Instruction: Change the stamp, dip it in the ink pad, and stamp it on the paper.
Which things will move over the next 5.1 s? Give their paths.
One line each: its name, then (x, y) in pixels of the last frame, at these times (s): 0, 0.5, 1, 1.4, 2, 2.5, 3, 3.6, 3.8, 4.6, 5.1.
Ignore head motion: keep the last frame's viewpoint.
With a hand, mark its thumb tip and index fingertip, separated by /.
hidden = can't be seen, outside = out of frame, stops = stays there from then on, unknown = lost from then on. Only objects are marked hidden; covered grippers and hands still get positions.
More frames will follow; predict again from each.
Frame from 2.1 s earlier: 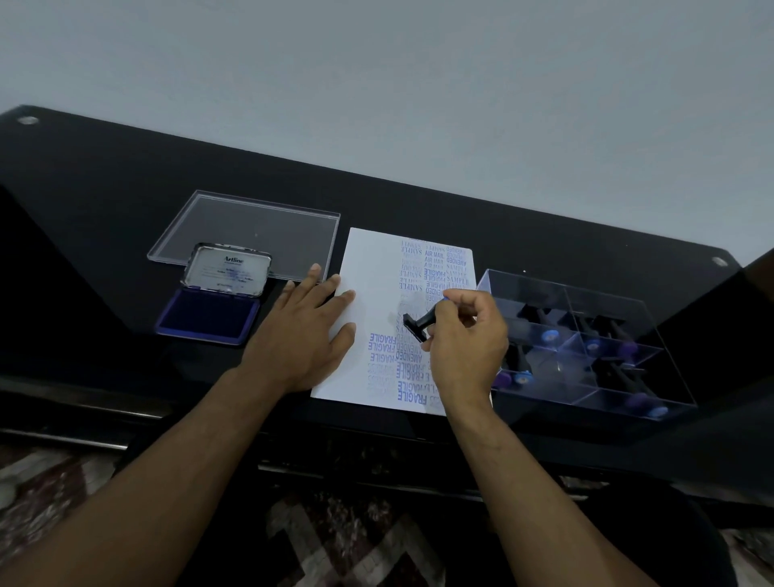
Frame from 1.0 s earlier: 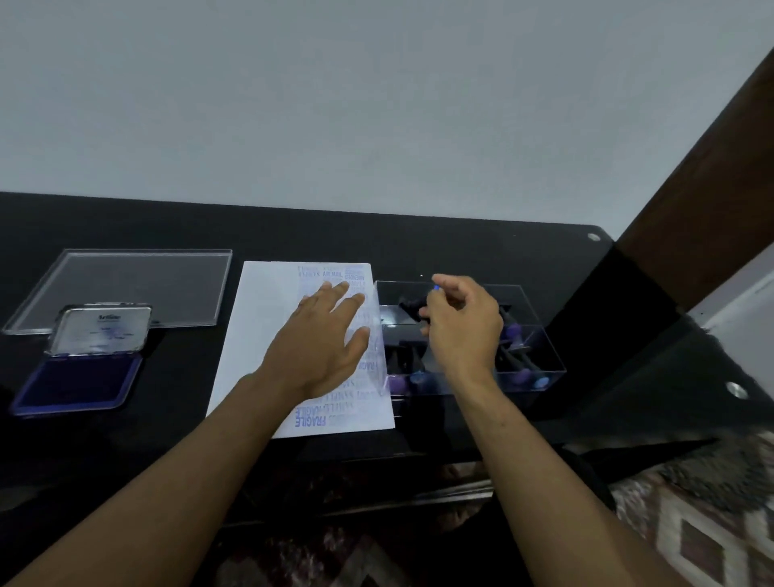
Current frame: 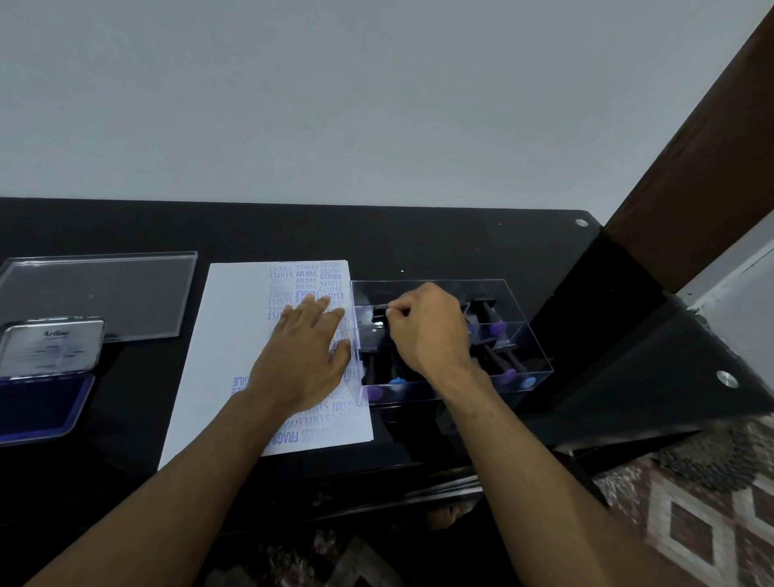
black rubber stamp with blue knob: (387, 316) (398, 331) stops
black rubber stamp with light blue knob: (395, 373) (395, 373) (396, 384) (396, 379) (417, 347) (361, 335) (121, 375) outside outside outside outside
left hand: (344, 340)/(338, 306) (354, 342)/(356, 306) (366, 365)/(364, 323) (366, 364)/(364, 319) (364, 360)/(364, 317) (309, 372)/(307, 323) (56, 434)/(60, 383) outside outside stops
right hand: (404, 311)/(395, 331) (398, 347)/(389, 352) (382, 361)/(386, 373) (383, 365)/(391, 375) (421, 345)/(414, 338) (364, 329)/(360, 310) (110, 370)/(105, 367) outside outside outside outside

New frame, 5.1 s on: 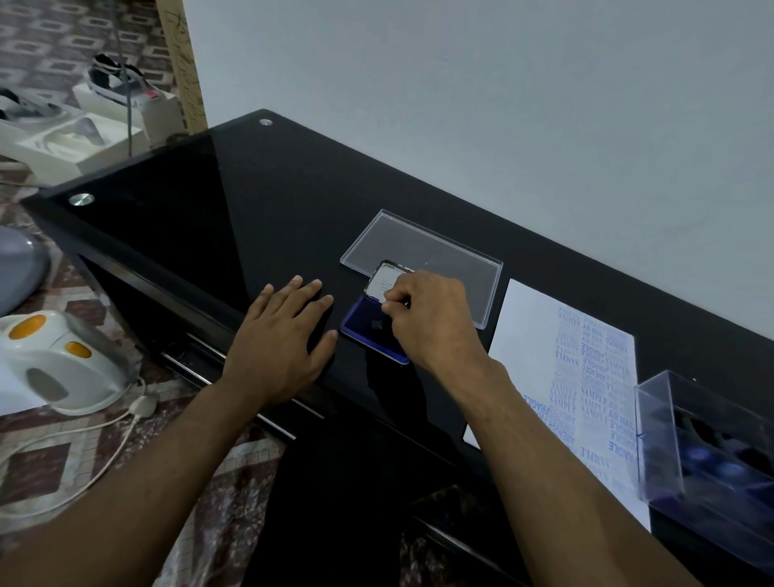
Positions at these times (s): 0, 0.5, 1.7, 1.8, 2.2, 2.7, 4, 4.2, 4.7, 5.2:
black rubber stamp with light blue knob: (389, 310) (389, 310) (562, 376) (564, 380) (555, 385) (551, 385) (549, 386) (549, 386) (575, 374) (606, 383)
left hand: (334, 330)/(327, 299) (333, 330)/(326, 298) (511, 366)/(515, 325) (513, 368)/(517, 328) (507, 374)/(505, 336) stops
right hand: (388, 303)/(385, 301) (388, 301)/(386, 297) (578, 373)/(569, 347) (579, 375)/(573, 350) (573, 379)/(563, 357) (564, 379)/(558, 357) (559, 371)/(554, 358) (558, 368)/(554, 356) (597, 361)/(587, 350) (642, 379)/(634, 377)

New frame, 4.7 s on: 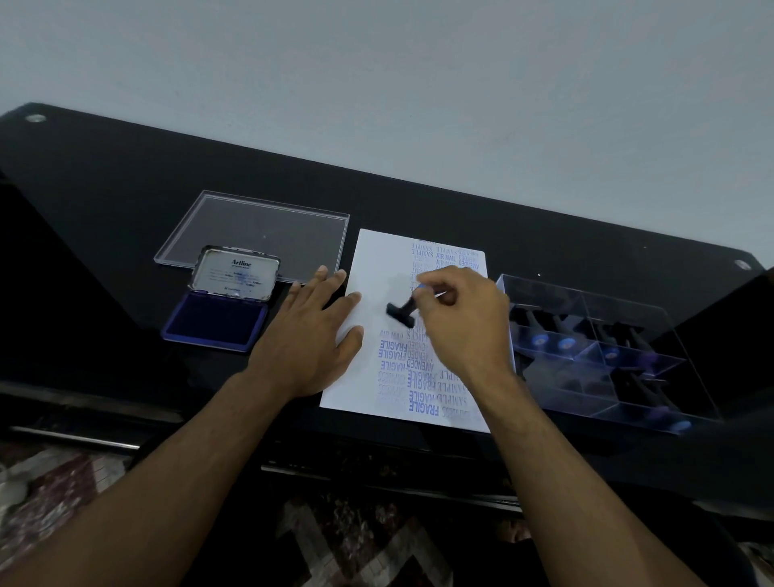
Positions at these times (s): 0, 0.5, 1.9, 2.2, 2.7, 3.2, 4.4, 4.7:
black rubber stamp with light blue knob: (410, 306) (440, 305) (193, 294) (196, 293) (207, 298) (206, 299) (248, 292) (353, 296)
left hand: (357, 326)/(354, 291) (357, 325)/(354, 290) (153, 330)/(144, 289) (153, 334)/(148, 296) (157, 338)/(153, 302) (158, 337)/(153, 302) (184, 320)/(179, 277) (297, 306)/(293, 263)
right hand: (425, 287)/(415, 280) (468, 291)/(459, 291) (191, 279)/(181, 260) (190, 281)/(182, 265) (198, 284)/(192, 278) (195, 287)/(189, 280) (251, 270)/(247, 256) (359, 290)/(352, 267)

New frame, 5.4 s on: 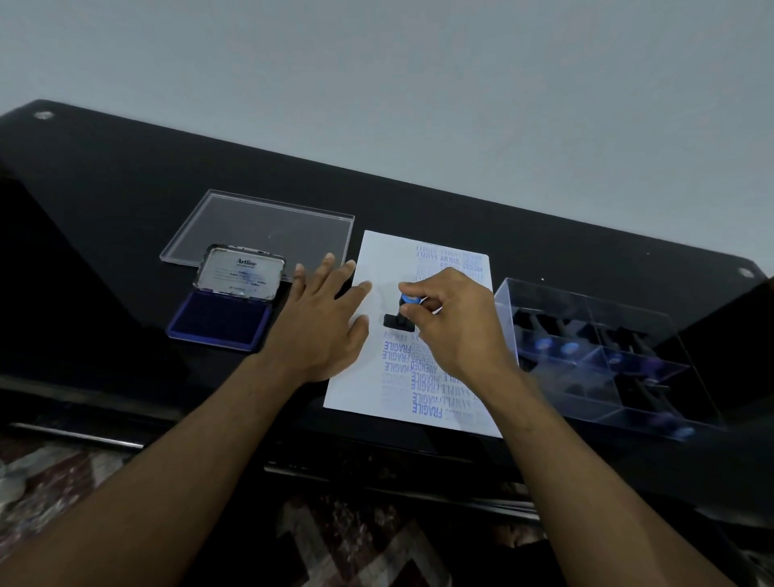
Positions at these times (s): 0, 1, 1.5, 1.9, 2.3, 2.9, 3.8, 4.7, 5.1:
black rubber stamp with light blue knob: (403, 313) (399, 317) (399, 317) (398, 318) (399, 317) (441, 300) (435, 297) (206, 285) (212, 294)
left hand: (362, 317)/(365, 284) (362, 316)/(364, 285) (362, 316)/(364, 284) (362, 316)/(364, 284) (362, 316)/(364, 284) (360, 316)/(364, 284) (360, 306)/(363, 271) (153, 331)/(151, 291) (154, 340)/(153, 302)
right hand: (406, 301)/(404, 280) (398, 306)/(399, 285) (399, 294)/(398, 281) (398, 297)/(398, 285) (398, 295)/(398, 284) (468, 286)/(461, 278) (460, 282)/(452, 274) (205, 277)/(195, 257) (207, 284)/(202, 283)

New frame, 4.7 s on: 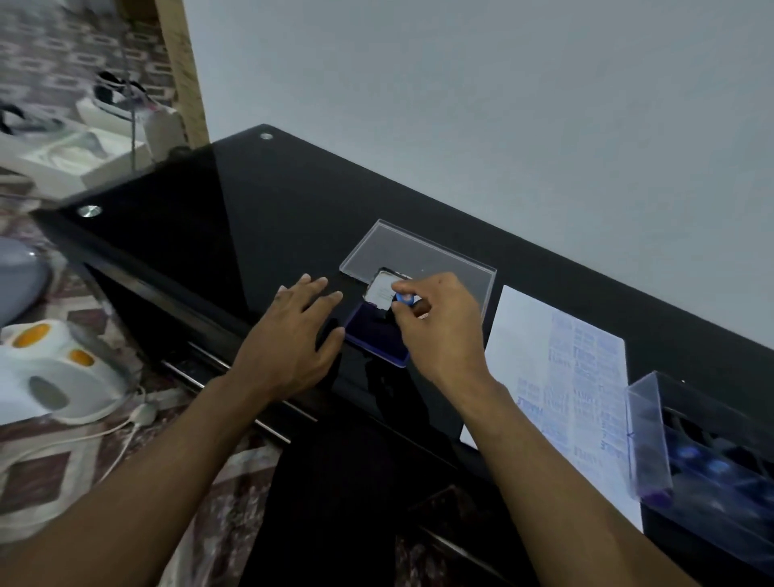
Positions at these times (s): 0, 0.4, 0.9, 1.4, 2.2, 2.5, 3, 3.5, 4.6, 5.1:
black rubber stamp with light blue knob: (397, 305) (391, 312) (393, 310) (391, 311) (391, 311) (412, 310) (527, 349) (554, 366) (543, 369) (542, 370)
left hand: (341, 329)/(336, 295) (334, 336)/(330, 303) (335, 335)/(331, 306) (334, 335)/(330, 307) (335, 336)/(330, 307) (345, 331)/(340, 296) (478, 349)/(480, 312) (508, 361)/(510, 329) (503, 362)/(504, 334) (502, 362)/(505, 335)
right hand: (399, 298)/(395, 280) (392, 303)/(384, 301) (389, 300)/(384, 300) (387, 300)/(384, 291) (387, 305)/(384, 293) (415, 299)/(411, 285) (536, 342)/(535, 326) (561, 357)/(559, 338) (549, 350)/(546, 341) (548, 352)/(542, 346)

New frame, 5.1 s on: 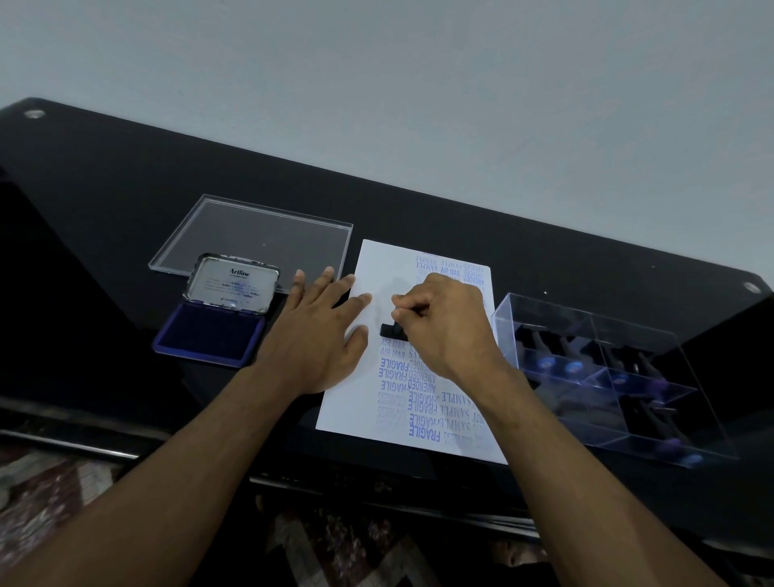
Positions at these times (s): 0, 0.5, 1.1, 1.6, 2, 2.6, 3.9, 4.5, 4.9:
black rubber stamp with light blue knob: (398, 324) (397, 323) (396, 324) (397, 325) (439, 308) (442, 325) (661, 383) hidden hidden
left hand: (361, 327)/(365, 295) (362, 327)/(365, 294) (361, 327)/(364, 294) (361, 327)/(366, 295) (360, 327)/(364, 294) (361, 327)/(364, 294) (604, 390)/(593, 347) (611, 403)/(603, 363) (613, 402)/(605, 361)
right hand: (399, 304)/(395, 299) (400, 302)/(395, 298) (402, 303)/(396, 304) (402, 299)/(396, 298) (463, 291)/(453, 293) (470, 308)/(463, 316) (707, 371)/(690, 376) (639, 415)/(645, 412) (643, 414)/(636, 419)

